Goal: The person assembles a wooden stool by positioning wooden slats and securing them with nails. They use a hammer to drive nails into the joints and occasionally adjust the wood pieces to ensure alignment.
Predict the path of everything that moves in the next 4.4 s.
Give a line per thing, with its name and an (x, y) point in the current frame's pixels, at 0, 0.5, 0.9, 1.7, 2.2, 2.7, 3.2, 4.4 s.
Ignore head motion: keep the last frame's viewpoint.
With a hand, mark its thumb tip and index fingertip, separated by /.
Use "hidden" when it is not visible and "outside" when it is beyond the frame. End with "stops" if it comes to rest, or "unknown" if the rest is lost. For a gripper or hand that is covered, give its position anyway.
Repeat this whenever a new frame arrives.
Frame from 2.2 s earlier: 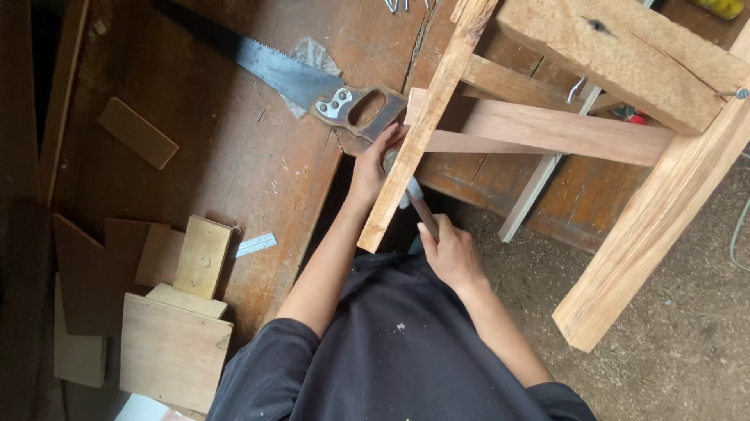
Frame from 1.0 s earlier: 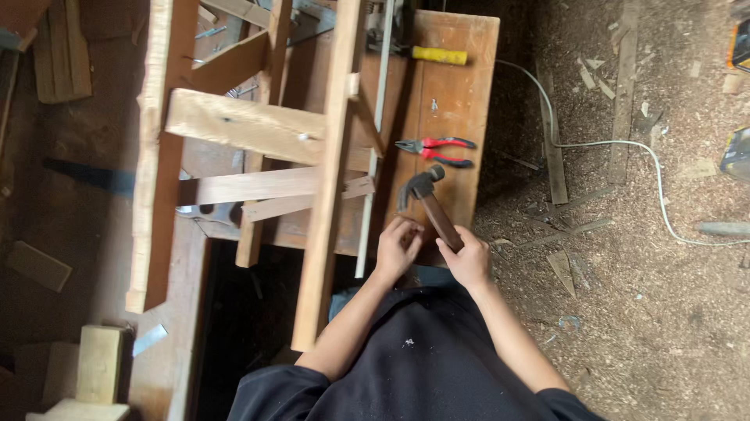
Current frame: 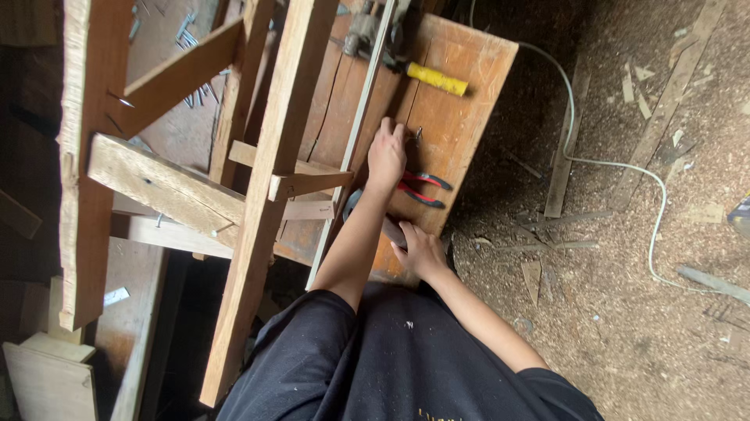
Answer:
claw hammer with wooden handle: (394, 232) (394, 231) (399, 233) (404, 227) (408, 212) (402, 210) (400, 250) (259, 257)
small metal nail: (418, 134) (418, 134) (418, 134) (418, 134) (423, 125) (411, 150) (341, 239) hidden
left hand: (401, 139)/(402, 134) (397, 139)/(395, 135) (386, 188)/(396, 178) (416, 142)/(413, 138) (419, 130)/(413, 129) (403, 167)/(401, 160) (335, 245)/(333, 229) (194, 216)/(191, 206)
right hand: (395, 246)/(403, 223) (395, 241)/(402, 220) (394, 241)/(403, 219) (396, 236)/(408, 224) (400, 216)/(410, 203) (400, 223)/(408, 202) (402, 265)/(407, 248) (256, 272)/(264, 260)

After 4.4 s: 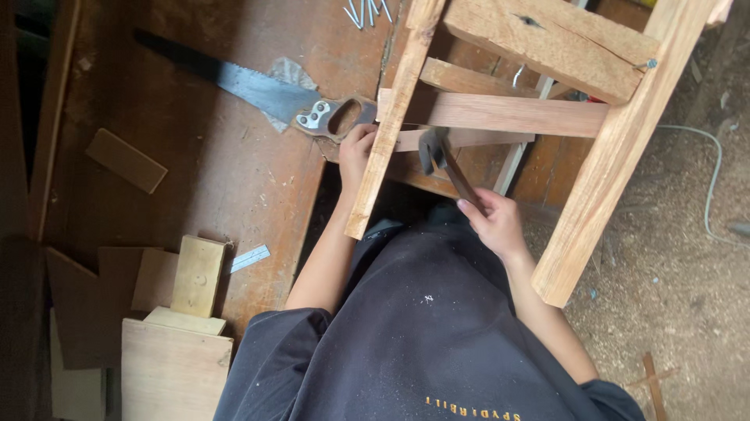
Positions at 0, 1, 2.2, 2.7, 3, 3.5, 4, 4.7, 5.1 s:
claw hammer with wooden handle: (462, 187) (445, 185) (449, 190) (452, 201) (447, 200) (439, 197) (453, 211) (450, 206) (436, 208)
left hand: (388, 145)/(385, 133) (390, 146)/(387, 135) (388, 150)/(385, 136) (391, 158)/(380, 136) (394, 158)/(380, 136) (387, 173)/(375, 151) stops
right hand: (462, 203)/(463, 191) (448, 197)/(446, 187) (450, 201)/(450, 190) (446, 210)/(450, 194) (441, 206)/(445, 194) (434, 206)/(438, 199) (445, 218)/(443, 211) (441, 212)/(446, 202) (434, 212)/(442, 202)

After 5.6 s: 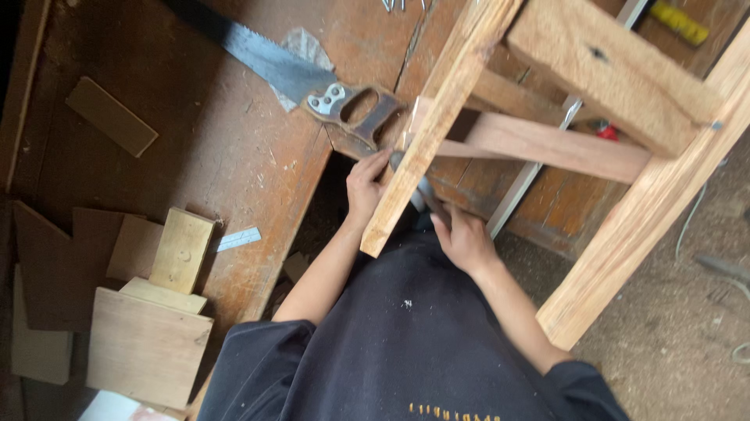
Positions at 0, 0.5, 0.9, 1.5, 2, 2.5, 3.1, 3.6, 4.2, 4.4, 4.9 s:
claw hammer with wooden handle: (435, 205) (440, 199) (444, 197) (490, 203) (595, 229) (624, 218) outside outside hidden hidden hidden
wooden stool frame: (598, 84) (598, 84) (598, 84) (598, 84) (598, 84) (598, 84) (598, 84) (567, 65) (663, 110) outside outside
left hand: (400, 174)/(388, 152) (398, 171)/(389, 151) (399, 173)/(390, 151) (407, 176)/(394, 152) (483, 180)/(492, 166) (470, 172)/(470, 164) (462, 116)/(439, 70) (427, 105)/(428, 70) (416, 56)/(427, 44) (464, 58)/(474, 22) (497, 108)/(501, 21)
right hand: (435, 219)/(444, 212) (440, 209)/(451, 200) (445, 208)/(453, 204) (476, 212)/(485, 205) (565, 215)/(572, 212) (593, 200)/(595, 194) (592, 162)/(598, 144) (523, 173)/(538, 151) (713, 173)/(674, 144) outside/(723, 122) (711, 182)/(721, 124)

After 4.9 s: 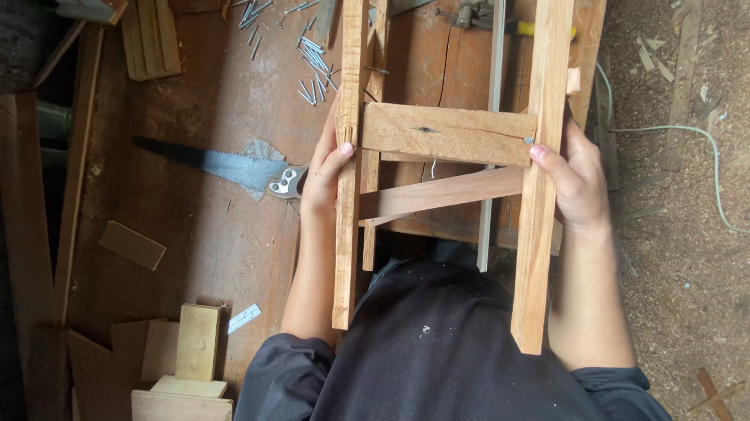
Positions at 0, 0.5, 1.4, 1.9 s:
wooden stool frame: (449, 123) (439, 146) (390, 121) (372, 114)
left hand: (350, 151)/(344, 94) (352, 202)/(328, 125) (335, 174)/(300, 100) (303, 161)/(284, 102)
right hand: (535, 150)/(540, 104) (535, 177)/(537, 123) (513, 128)/(502, 83) (547, 112)/(501, 72)

